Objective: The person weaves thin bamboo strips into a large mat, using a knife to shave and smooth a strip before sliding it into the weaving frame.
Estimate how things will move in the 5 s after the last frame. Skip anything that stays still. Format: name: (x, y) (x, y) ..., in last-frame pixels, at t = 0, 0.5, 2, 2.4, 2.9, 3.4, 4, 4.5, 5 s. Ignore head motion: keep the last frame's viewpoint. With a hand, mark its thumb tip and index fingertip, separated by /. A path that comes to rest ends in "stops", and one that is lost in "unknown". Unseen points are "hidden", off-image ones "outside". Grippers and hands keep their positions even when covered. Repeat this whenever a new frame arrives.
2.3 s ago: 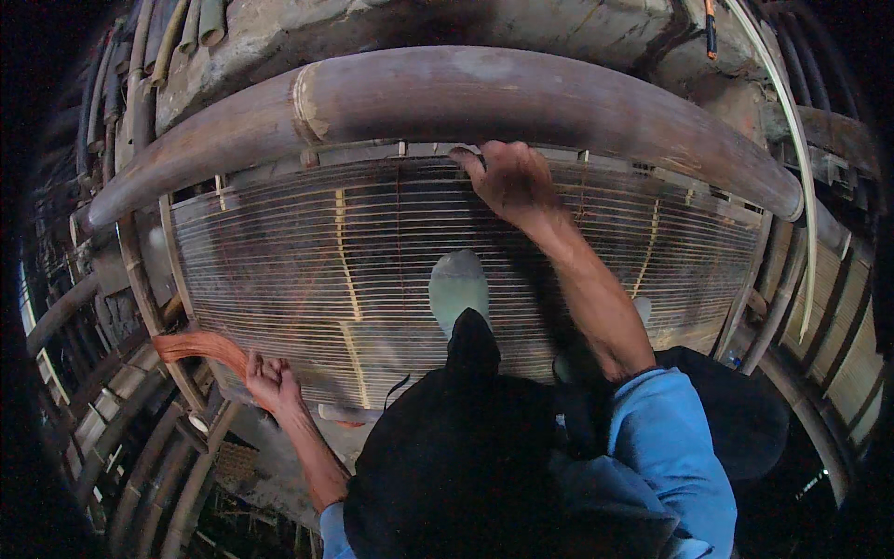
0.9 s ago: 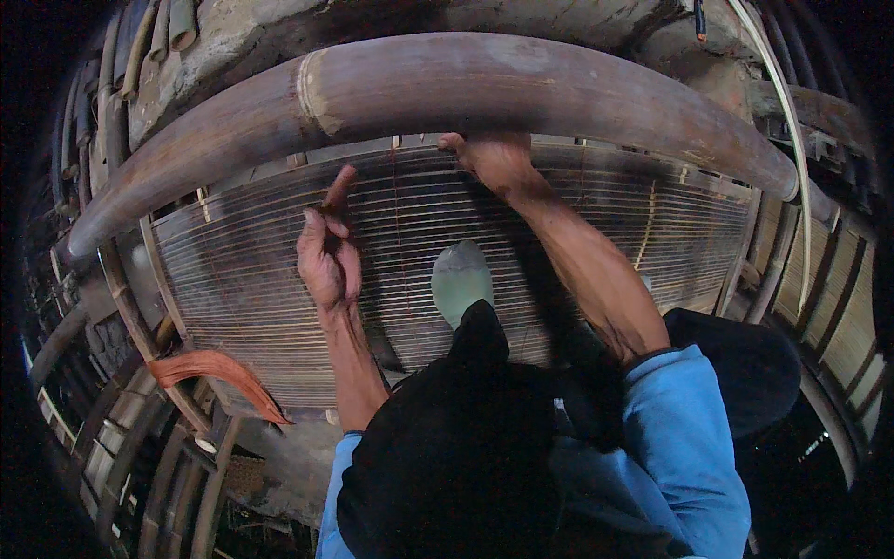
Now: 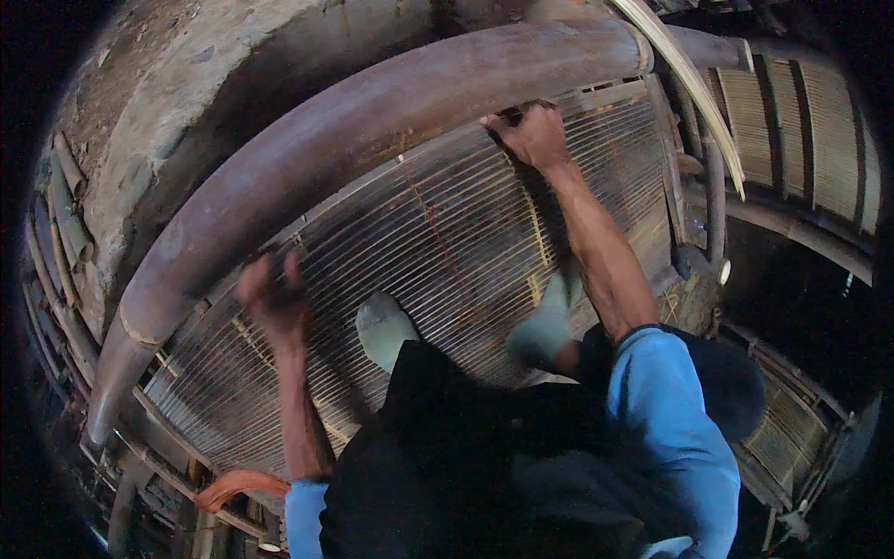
thin orange twine: (426, 212) (426, 212) (386, 273) (354, 298) (372, 190) (401, 171) (393, 168) (401, 176) (590, 313)
long flat bamboo slat: (391, 173) (421, 180) (426, 167) (426, 167) (392, 176) (400, 164) stops
left hand: (288, 261)/(270, 261) (363, 199)/(356, 198) (399, 270)/(412, 270) (332, 293)/(340, 306) (324, 205)/(310, 216) (407, 171)/(411, 180) (399, 179)/(405, 178) (368, 200)/(343, 184) (452, 216)/(456, 198)
right hand: (484, 117)/(500, 109) (496, 140)/(516, 109) (377, 266)/(381, 240) (408, 319)/(413, 281) (425, 160)/(440, 152) (402, 149)/(400, 135) (391, 161)/(393, 146) (424, 154)/(425, 148) (718, 463)/(697, 459)

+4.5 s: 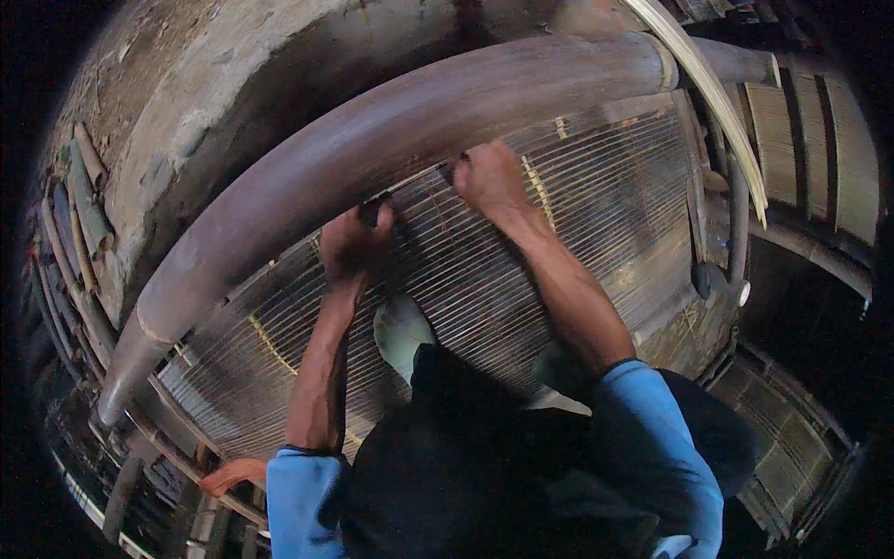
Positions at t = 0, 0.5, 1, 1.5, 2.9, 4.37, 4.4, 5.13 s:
thin orange twine: (423, 184) (603, 333) (355, 300) (370, 370) hidden hidden hidden hidden
thin orange twine: hidden hidden hidden hidden (640, 193) (640, 193) (640, 193) (607, 152)
long flat bamboo slat: (423, 176) (423, 176) (423, 176) (424, 178) (464, 188) stops
left hand: (389, 206)/(366, 189) (472, 229)/(476, 210) (288, 371)/(317, 376) (326, 425)/(343, 443) (346, 291)/(353, 260) (476, 232)/(471, 224) (479, 233)/(472, 225) (582, 200)/(573, 188)
right hand: (448, 163)/(449, 156) (708, 500)/(687, 495) (523, 179)/(518, 162) (451, 146)/(472, 140) (605, 113)/(600, 103) (510, 160)/(510, 149) (509, 163)/(509, 151) (610, 127)/(608, 126)

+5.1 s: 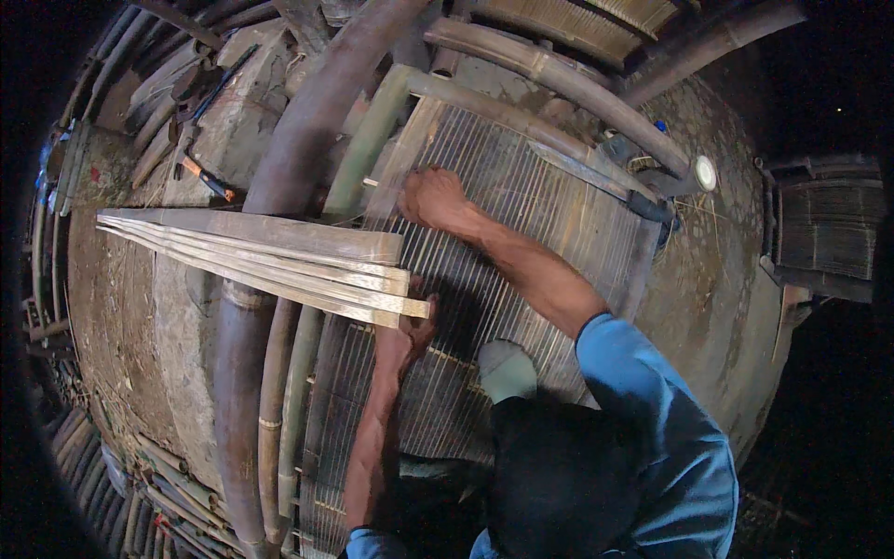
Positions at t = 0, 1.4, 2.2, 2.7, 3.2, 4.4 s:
thin orange twine: (412, 231) (441, 218) (383, 288) (385, 196) (332, 201) (364, 233)
left hand: (422, 299)/(414, 290) (317, 331)/(323, 342) (383, 310)/(374, 308) (331, 333)/(329, 329) (335, 215)/(329, 227) (422, 256)/(391, 240)
right hand: (399, 202)/(403, 196) (577, 202)/(585, 172) (424, 341)/(375, 275) (416, 162)/(415, 156) (353, 170)/(366, 171) (379, 218)/(378, 215)

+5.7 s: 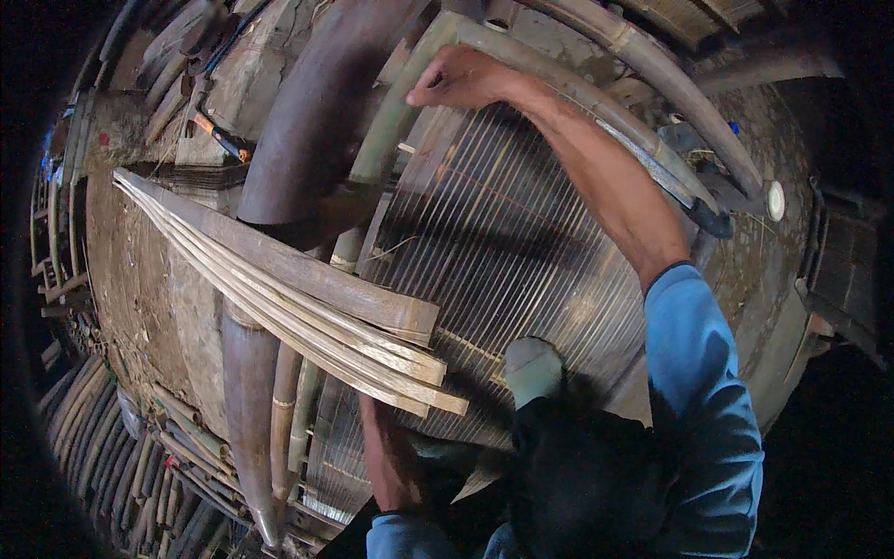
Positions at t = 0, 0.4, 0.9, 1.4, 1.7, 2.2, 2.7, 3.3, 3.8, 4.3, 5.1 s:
thin orange twine: (405, 161) (381, 157) (413, 160) (402, 226) (403, 168) (395, 160) (397, 155) (422, 155) (515, 127) (560, 175) (427, 157)
left hand: (328, 317)/(337, 310) (374, 178)/(368, 197) (358, 295)/(364, 291) (387, 307)/(393, 296) (345, 282)/(357, 266) (373, 193)/(365, 202) (393, 168)/(395, 177) (412, 171)/(414, 166) (392, 184)/(377, 170) (402, 173)/(398, 173) (420, 193)/(408, 184)
right hand: (399, 103)/(407, 96) (378, 130)/(403, 128) (441, 120)/(422, 113) (414, 226)/(411, 208) (430, 139)/(432, 129) (403, 129)/(422, 122) (395, 134)/(403, 137) (410, 136)/(417, 133) (702, 108)/(680, 121) (756, 168)/(763, 165) (444, 167)/(453, 160)

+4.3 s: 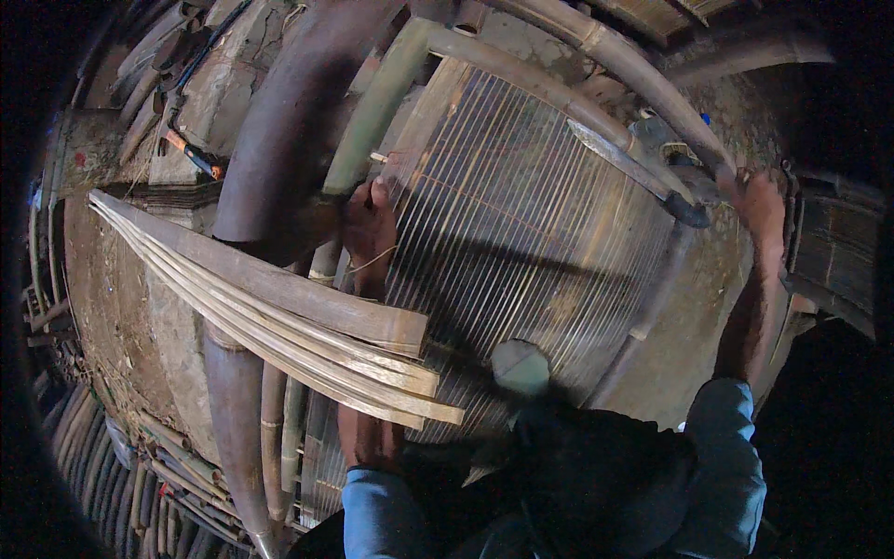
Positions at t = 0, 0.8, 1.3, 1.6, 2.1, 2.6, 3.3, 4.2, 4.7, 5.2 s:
thin orange twine: (545, 175) (410, 161) (399, 157) (421, 162) (458, 192) hidden hidden hidden hidden hidden
long flat bamboo slat: hidden hidden hidden hidden hidden (356, 309) (356, 309) (334, 364) (346, 346) (345, 352)
left hand: (385, 178)/(381, 179) (404, 198)/(392, 190) (383, 172)/(387, 187) (389, 176)/(384, 180) (554, 369)/(562, 355) (341, 487)/(334, 472) (342, 545)/(331, 544) (302, 505)/(305, 509) (301, 503)/(302, 507) (312, 504)/(309, 506)
right hand: (739, 161)/(745, 157) (428, 171)/(437, 164) (449, 90)/(435, 120) (441, 163)/(437, 201) (533, 131)/(543, 115) (355, 365)/(341, 366) (244, 492)/(221, 471) (308, 522)/(299, 517) (305, 483)/(309, 470) (303, 487)/(304, 474)

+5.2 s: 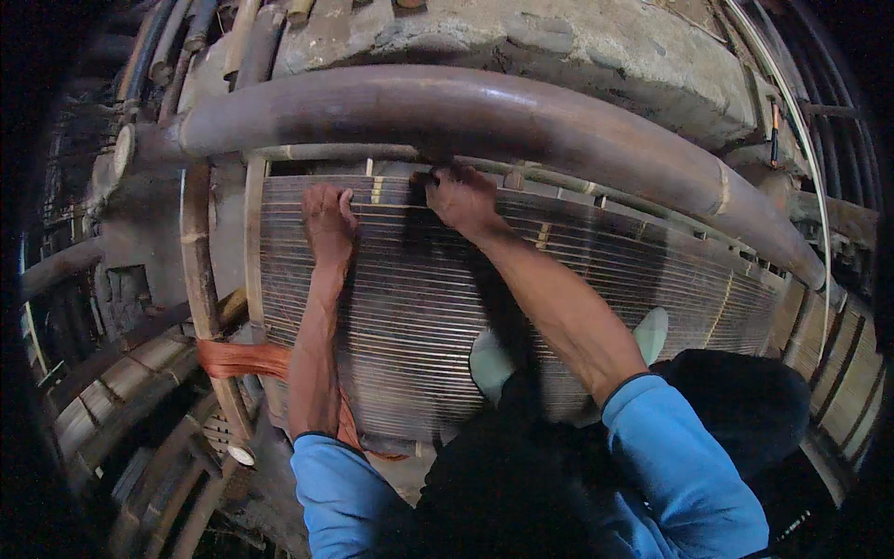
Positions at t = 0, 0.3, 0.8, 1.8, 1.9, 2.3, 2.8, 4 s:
thin orange twine: (374, 203) hidden hidden (371, 192) (364, 190) (376, 172) (394, 177) (381, 195)
long flat bamboo slat: (598, 214) (629, 235) stops
left hand: (349, 194)/(342, 188) (351, 218)/(350, 198) (209, 232)/(210, 220) (345, 172)/(329, 172) (340, 177)/(321, 180) (347, 171)/(349, 161) (382, 182)/(374, 153) (369, 198)/(353, 157)
right hand: (421, 177)/(436, 173) (424, 192)/(430, 191) (403, 173)/(415, 170) (375, 196)/(379, 179) (371, 200)/(373, 180) (403, 206)/(392, 182) (412, 186)/(407, 171) (398, 214)/(395, 205)

